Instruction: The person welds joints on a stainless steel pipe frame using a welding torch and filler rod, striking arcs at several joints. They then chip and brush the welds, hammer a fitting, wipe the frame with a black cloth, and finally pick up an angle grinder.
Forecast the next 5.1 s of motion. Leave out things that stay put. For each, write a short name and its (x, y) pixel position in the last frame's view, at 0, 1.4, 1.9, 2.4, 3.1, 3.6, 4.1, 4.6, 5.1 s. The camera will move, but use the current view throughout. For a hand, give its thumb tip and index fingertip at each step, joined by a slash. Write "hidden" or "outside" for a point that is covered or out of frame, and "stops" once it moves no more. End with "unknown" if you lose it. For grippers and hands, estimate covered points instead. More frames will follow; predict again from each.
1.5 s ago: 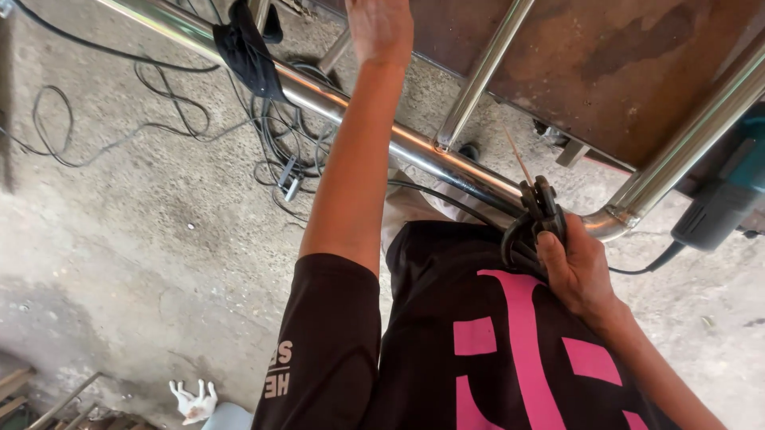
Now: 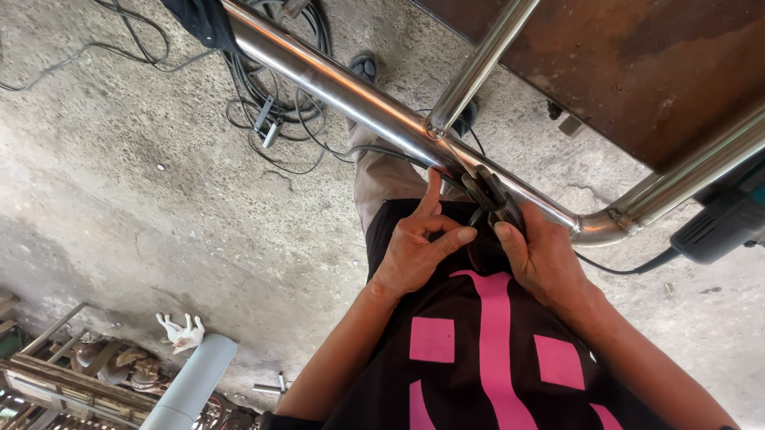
black electrode holder with welding rod: (496, 203) (499, 205) (501, 206) (499, 205) (500, 205) (500, 205) (501, 206) (531, 213) (470, 279)
black cloth: (203, 20) (203, 20) (203, 20) (203, 20) (203, 20) (203, 20) (203, 20) (203, 20) outside
left hand: (471, 233)/(472, 233) (472, 235)/(469, 237) (475, 235)/(479, 233) (474, 233)/(478, 234) (474, 238)/(467, 238) (476, 233)/(478, 234) (474, 235)/(468, 245) (361, 158)/(351, 152) (183, 19)/(168, 10)
right hand: (492, 226)/(506, 227) (495, 225)/(500, 226) (497, 227)/(510, 230) (493, 223)/(507, 230) (496, 229)/(501, 230) (496, 226)/(508, 229) (502, 227)/(503, 219) (516, 233)/(514, 252) (472, 292)/(435, 297)

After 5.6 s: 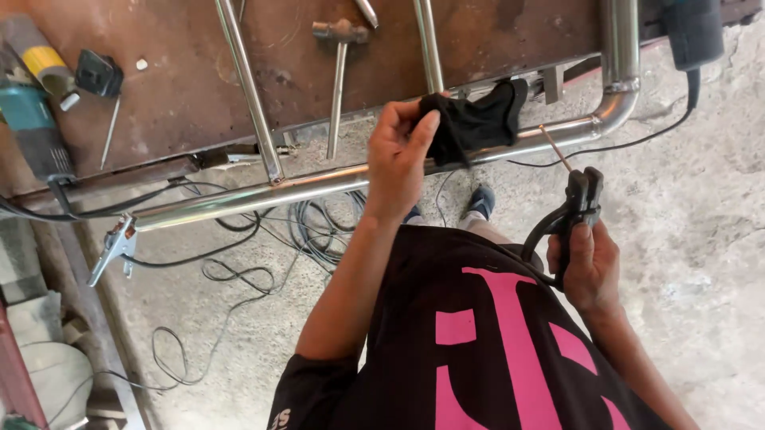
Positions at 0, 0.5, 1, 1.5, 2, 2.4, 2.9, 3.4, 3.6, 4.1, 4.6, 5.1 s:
black electrode holder with welding rod: (581, 209) (645, 219) (665, 206) (673, 217) (676, 215) (675, 210) (666, 203) (661, 196) (659, 189) (660, 171) (632, 169) (537, 177)
black cloth: (472, 119) (468, 140) (467, 135) (467, 136) (467, 134) (467, 133) (470, 124) (457, 134) (464, 125) (461, 132) (447, 145) (262, 118)
left hand: (436, 120)/(429, 113) (455, 146)/(455, 141) (458, 150)/(462, 144) (455, 151)/(464, 142) (455, 149)/(463, 141) (453, 151)/(462, 141) (454, 145)/(457, 144) (453, 146)/(464, 140) (447, 152)/(456, 149) (452, 157)/(456, 156) (429, 171)/(436, 165) (265, 130)/(272, 123)
right hand: (583, 215)/(555, 243) (650, 233)/(619, 230) (673, 217)/(631, 244) (683, 223)/(638, 247) (683, 226)/(642, 249) (682, 219)/(639, 244) (673, 210)/(631, 237) (668, 204)/(629, 230) (667, 198)/(627, 226) (672, 181)/(638, 203) (645, 176)/(614, 190) (538, 189)/(525, 199)

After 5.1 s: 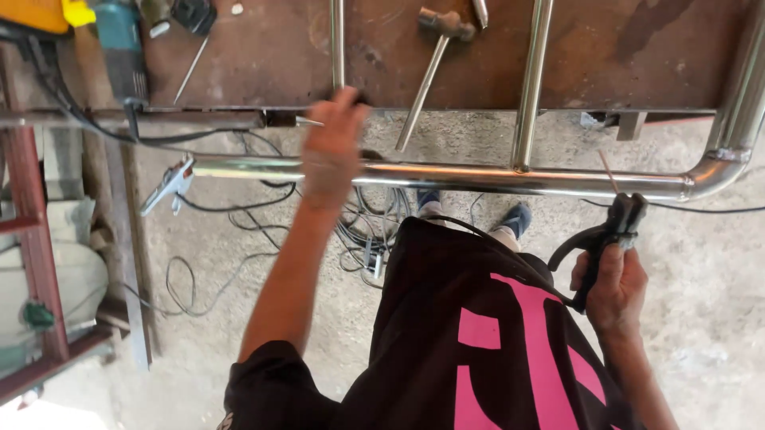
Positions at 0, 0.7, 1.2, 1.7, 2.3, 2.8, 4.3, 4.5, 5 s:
black electrode holder with welding rod: (617, 232) (580, 290) (603, 285) (601, 290) (603, 300) (598, 297) (584, 297) (583, 292) (582, 285)
black cloth: (354, 100) (268, 67) stops
steel chipping hammer with flat pointed blade: (480, 12) outside outside (515, 175) (525, 144) (527, 170) (513, 166) (507, 164) (513, 162)
left hand: (358, 115)/(368, 110) outside (485, 13)/(471, 27) (491, 176)/(455, 213) (503, 173)/(493, 167) (502, 185)/(504, 166) (492, 184)/(480, 169) (483, 185)/(472, 172) (492, 182)/(481, 169)
right hand: (616, 245)/(594, 248) (572, 298)/(558, 299) (598, 295)/(578, 291) (595, 295)/(562, 306) (597, 307)/(567, 309) (590, 308)/(574, 298) (579, 300)/(549, 308) (577, 296)/(549, 304) (576, 289)/(547, 300)

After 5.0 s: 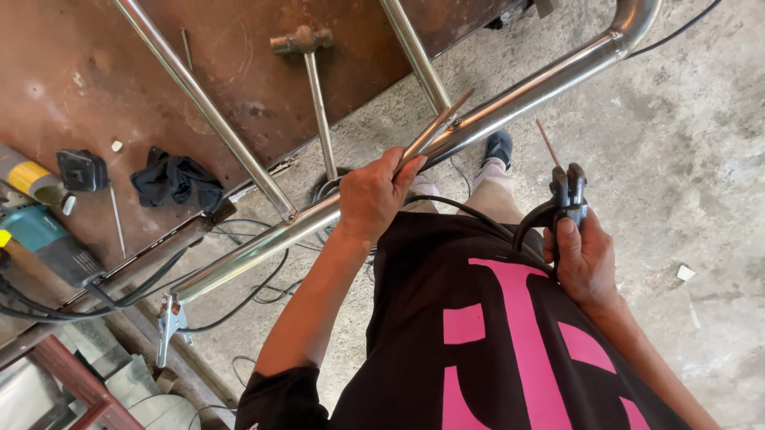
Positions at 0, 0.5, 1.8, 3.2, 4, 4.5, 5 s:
black electrode holder with welding rod: (569, 203) (570, 198) (576, 181) (516, 7) outside (501, 11) (501, 11)
steel chipping hammer with flat pointed blade: (435, 127) (445, 128) (433, 112) (297, 108) stops
ball-peen hammer with steel handle: (314, 86) (314, 86) (314, 86) (314, 86) (315, 81) (389, 88) outside
left hand: (425, 162)/(409, 155) (431, 160)/(412, 153) (417, 145)/(399, 141) (192, 38)/(192, 45) (342, 137)/(331, 153) (434, 104)/(445, 135) (477, 131)/(477, 124)
right hand: (564, 213)/(547, 234) (568, 211)/(551, 232) (570, 199)/(552, 221) (507, 39)/(534, 2) (480, 43)/outside (495, 46)/outside (537, 40)/(540, 36)

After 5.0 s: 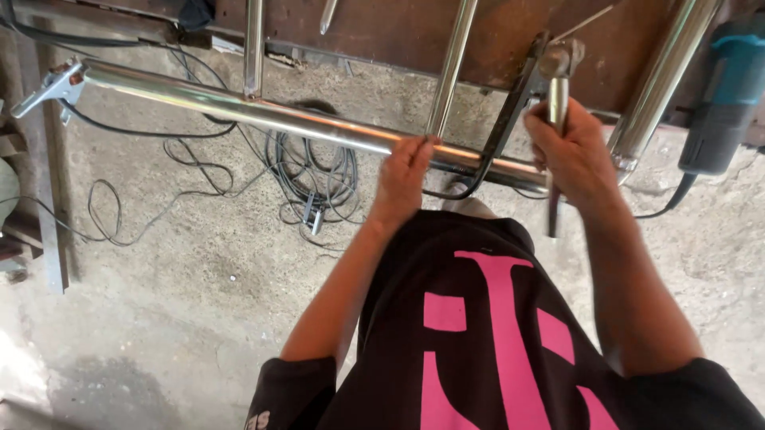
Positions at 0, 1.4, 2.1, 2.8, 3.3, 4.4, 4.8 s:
black electrode holder with welding rod: (524, 86) (524, 86) (524, 86) (525, 132) (517, 170) (509, 167) (509, 168)
ball-peen hammer with steel handle: (557, 107) (481, 159) (402, 50) (351, 32) stops
left hand: (438, 152)/(443, 150) (444, 145)/(443, 149) (421, 16)/(417, 27) (409, 111)/(404, 117) (499, 197)/(506, 187) (500, 195)/(501, 180) (500, 195)/(498, 180)
right hand: (525, 127)/(530, 126) (470, 179)/(487, 184) (504, 115)/(521, 120) (502, 163)/(512, 162) (525, 188)/(530, 176) (519, 187)/(527, 181) (518, 187)/(527, 181)

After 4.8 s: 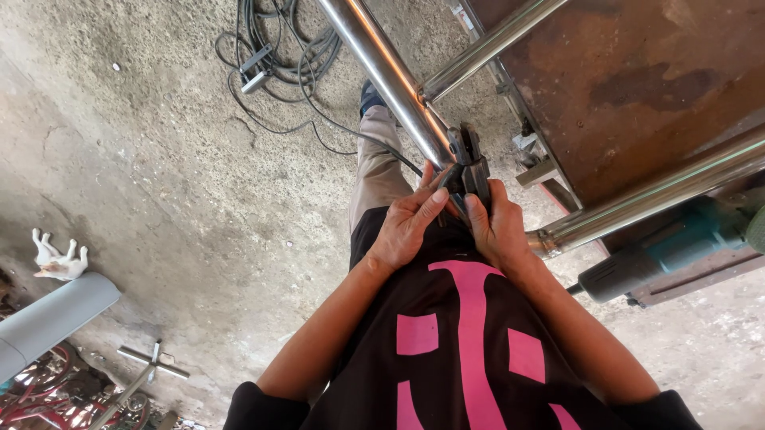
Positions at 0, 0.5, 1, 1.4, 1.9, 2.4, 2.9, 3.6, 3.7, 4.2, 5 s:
black electrode holder with welding rod: (472, 172) (472, 172) (473, 174) (475, 174) (474, 174) (473, 175) (490, 179) (485, 193) (469, 202) (474, 194) (494, 234)
black cloth: outside outside outside outside outside outside outside outside outside outside (414, 121)
left hand: (447, 193)/(456, 176) (447, 192)/(460, 194) (447, 192)/(460, 210) (450, 197)/(463, 201) (450, 195)/(462, 195) (447, 192)/(461, 211) (449, 201)/(451, 206) outside outside outside (404, 123)/(419, 111)
right hand: (465, 196)/(476, 195) (466, 197)/(475, 195) (466, 200)/(475, 199) (468, 199)/(478, 198) (467, 199)/(476, 198) (466, 200)/(479, 197) (480, 200)/(486, 205) (456, 204)/(450, 205) (443, 210)/(439, 209) (445, 204)/(446, 199) (462, 251)/(460, 247)

